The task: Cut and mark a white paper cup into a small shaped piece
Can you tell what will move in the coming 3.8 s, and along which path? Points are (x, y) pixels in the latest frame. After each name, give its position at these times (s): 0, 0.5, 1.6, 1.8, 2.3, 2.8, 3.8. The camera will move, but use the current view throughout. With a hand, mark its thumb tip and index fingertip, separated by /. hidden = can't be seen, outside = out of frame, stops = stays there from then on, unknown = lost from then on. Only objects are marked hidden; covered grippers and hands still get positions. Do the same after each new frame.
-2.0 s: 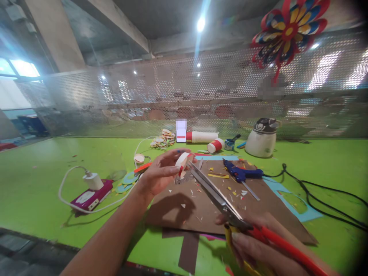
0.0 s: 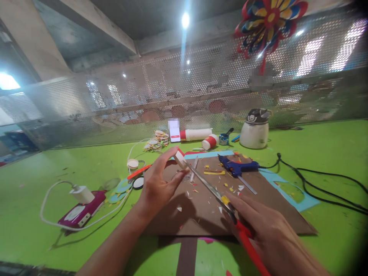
large scissors with red and yellow handles: (228, 207) (230, 207) (229, 207) (232, 211) (230, 208) (229, 208) (233, 213)
right hand: (234, 217)/(220, 202) (234, 219)/(221, 199) (235, 218)/(221, 202) (235, 218)/(221, 209) (234, 219)/(219, 205) (234, 217)/(219, 207) (233, 222)/(227, 222)

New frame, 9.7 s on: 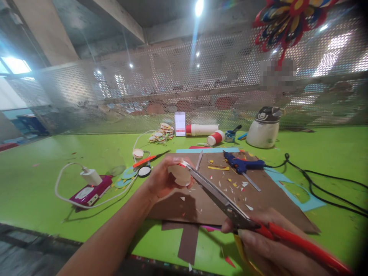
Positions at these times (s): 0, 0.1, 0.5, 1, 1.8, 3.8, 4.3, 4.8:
left hand: (180, 160)/(190, 171) (180, 160)/(190, 170) (181, 160)/(190, 168) (182, 160)/(188, 167) (183, 160)/(188, 166) (186, 161)/(188, 168) stops

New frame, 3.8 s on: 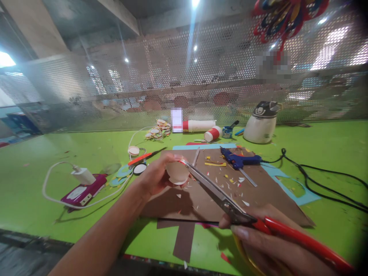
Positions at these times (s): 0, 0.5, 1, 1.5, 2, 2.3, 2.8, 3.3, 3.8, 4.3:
red and white paper cup base: (178, 171) (177, 172) (177, 172) (169, 159) (179, 161) (180, 157) (195, 169) (199, 170) (196, 165) (192, 160)
large scissors with red and yellow handles: hidden hidden (234, 212) (238, 214) (241, 194) (240, 179) (231, 164) (235, 164) (238, 161) (235, 161)
left hand: (181, 158)/(183, 165) (183, 158)/(184, 164) (182, 158)/(184, 163) (173, 147)/(176, 155) (170, 159)/(187, 154) (178, 165)/(186, 146) (201, 186)/(202, 150) (205, 184)/(208, 157) (202, 170)/(204, 159) (195, 168)/(197, 146)

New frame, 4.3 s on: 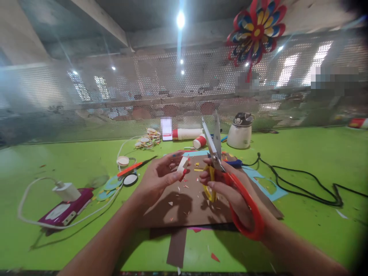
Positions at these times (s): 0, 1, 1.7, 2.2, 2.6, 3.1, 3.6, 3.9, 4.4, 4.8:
red and white paper cup base: (182, 167) (157, 145) (163, 148) (165, 149) (165, 149) (165, 150) (165, 151) (166, 151) (168, 153) (169, 153)
large scissors with red and yellow handles: (218, 166) (202, 188) (204, 186) (204, 186) (205, 187) (208, 189) stops
left hand: (184, 174)/(186, 154) (166, 154)/(155, 135) (167, 160)/(162, 141) (168, 160)/(163, 142) (171, 160)/(164, 142) (171, 162)/(164, 144) (175, 162)/(165, 144) stops
right hand: (206, 179)/(204, 164) (210, 201)/(195, 182) (213, 199)/(199, 177) (215, 201)/(198, 178) (215, 199)/(199, 179) (217, 198)/(200, 179) (217, 199)/(202, 179) (217, 200)/(203, 180) (218, 199)/(204, 180) (220, 198)/(205, 180)

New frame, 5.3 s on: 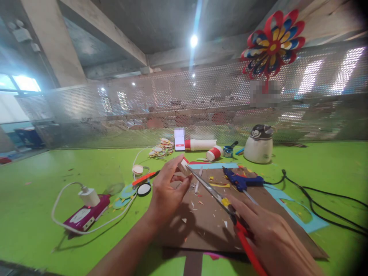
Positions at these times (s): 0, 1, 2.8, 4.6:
left hand: (191, 177)/(185, 156) (186, 172)/(177, 153) (192, 179)/(184, 159) (195, 180)/(186, 159)

